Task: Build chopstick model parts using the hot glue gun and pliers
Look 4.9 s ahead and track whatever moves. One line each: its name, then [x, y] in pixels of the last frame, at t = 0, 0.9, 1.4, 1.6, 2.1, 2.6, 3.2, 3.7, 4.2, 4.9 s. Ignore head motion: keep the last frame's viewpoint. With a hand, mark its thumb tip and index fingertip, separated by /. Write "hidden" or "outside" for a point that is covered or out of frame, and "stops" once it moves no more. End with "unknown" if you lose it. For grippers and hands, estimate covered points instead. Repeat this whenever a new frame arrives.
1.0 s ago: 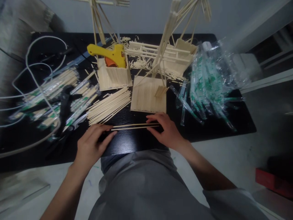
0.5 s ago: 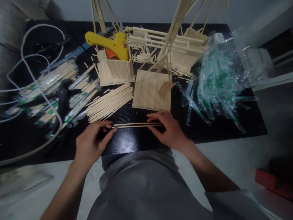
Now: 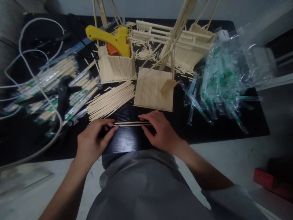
left hand: [116, 128]/[114, 122] [114, 127]/[117, 123] [114, 128]/[117, 124] [112, 129]/[113, 125] [114, 129]/[113, 130] [114, 128]/[113, 127] [113, 128]/[115, 125] [113, 128]/[115, 125] [112, 128]/[114, 123] [114, 128]/[114, 130]
right hand: [145, 126]/[138, 118] [140, 125]/[132, 120] [138, 124]/[132, 123] [138, 124]/[132, 123] [138, 124]/[132, 124] [138, 124]/[132, 124] [138, 124]/[132, 124] [139, 125]/[132, 123] [138, 126]/[131, 127] [138, 126]/[131, 126]

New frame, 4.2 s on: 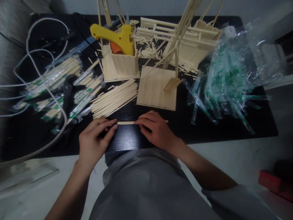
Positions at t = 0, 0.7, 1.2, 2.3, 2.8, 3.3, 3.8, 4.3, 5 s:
left hand: [115, 126]/[117, 121] [117, 127]/[117, 128] [117, 127]/[116, 128] [118, 128]/[113, 120] [116, 133]/[107, 123] [113, 134]/[106, 126] [114, 132]/[106, 125] [118, 129]/[115, 124] [121, 125]/[121, 123]

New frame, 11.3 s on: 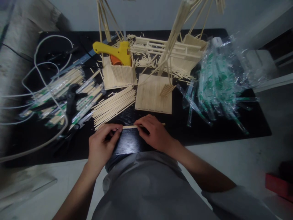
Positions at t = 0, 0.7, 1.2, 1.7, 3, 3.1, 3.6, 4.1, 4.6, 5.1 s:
left hand: [120, 130]/[122, 128] [120, 130]/[122, 128] [121, 129]/[118, 120] [120, 129]/[117, 123] [115, 133]/[109, 126] [114, 136]/[106, 128] [119, 141]/[110, 129] [118, 131]/[118, 127] [119, 130]/[121, 129] [122, 131]/[126, 130]

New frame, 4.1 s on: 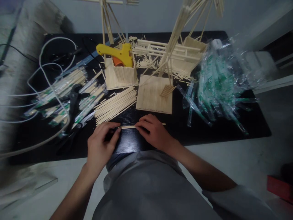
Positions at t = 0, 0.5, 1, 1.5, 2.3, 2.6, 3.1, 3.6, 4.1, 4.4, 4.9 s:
yellow hot glue gun: [120, 55] [120, 55] [120, 55] [120, 55] [120, 55] [120, 55] [120, 55] [120, 55] [120, 55] [121, 56] [106, 30]
left hand: [120, 130]/[119, 127] [120, 129]/[122, 128] [124, 130]/[127, 129] [128, 128]/[131, 128] [128, 129]/[131, 128] [128, 129]/[131, 128] [127, 128]/[130, 130] [126, 127]/[129, 130] [108, 71]/[109, 69] [119, 60]/[117, 52] [103, 36]/[90, 25]
right hand: [136, 127]/[134, 128] [136, 127]/[135, 128] [136, 127]/[135, 128] [136, 127]/[134, 128] [142, 126]/[135, 124] stops

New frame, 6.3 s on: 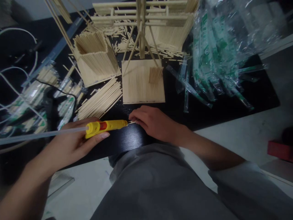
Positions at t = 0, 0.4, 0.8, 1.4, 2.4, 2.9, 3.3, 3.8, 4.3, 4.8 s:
left hand: [106, 134]/[101, 138] [106, 135]/[101, 138] [108, 134]/[104, 136] [109, 134]/[107, 133] stops

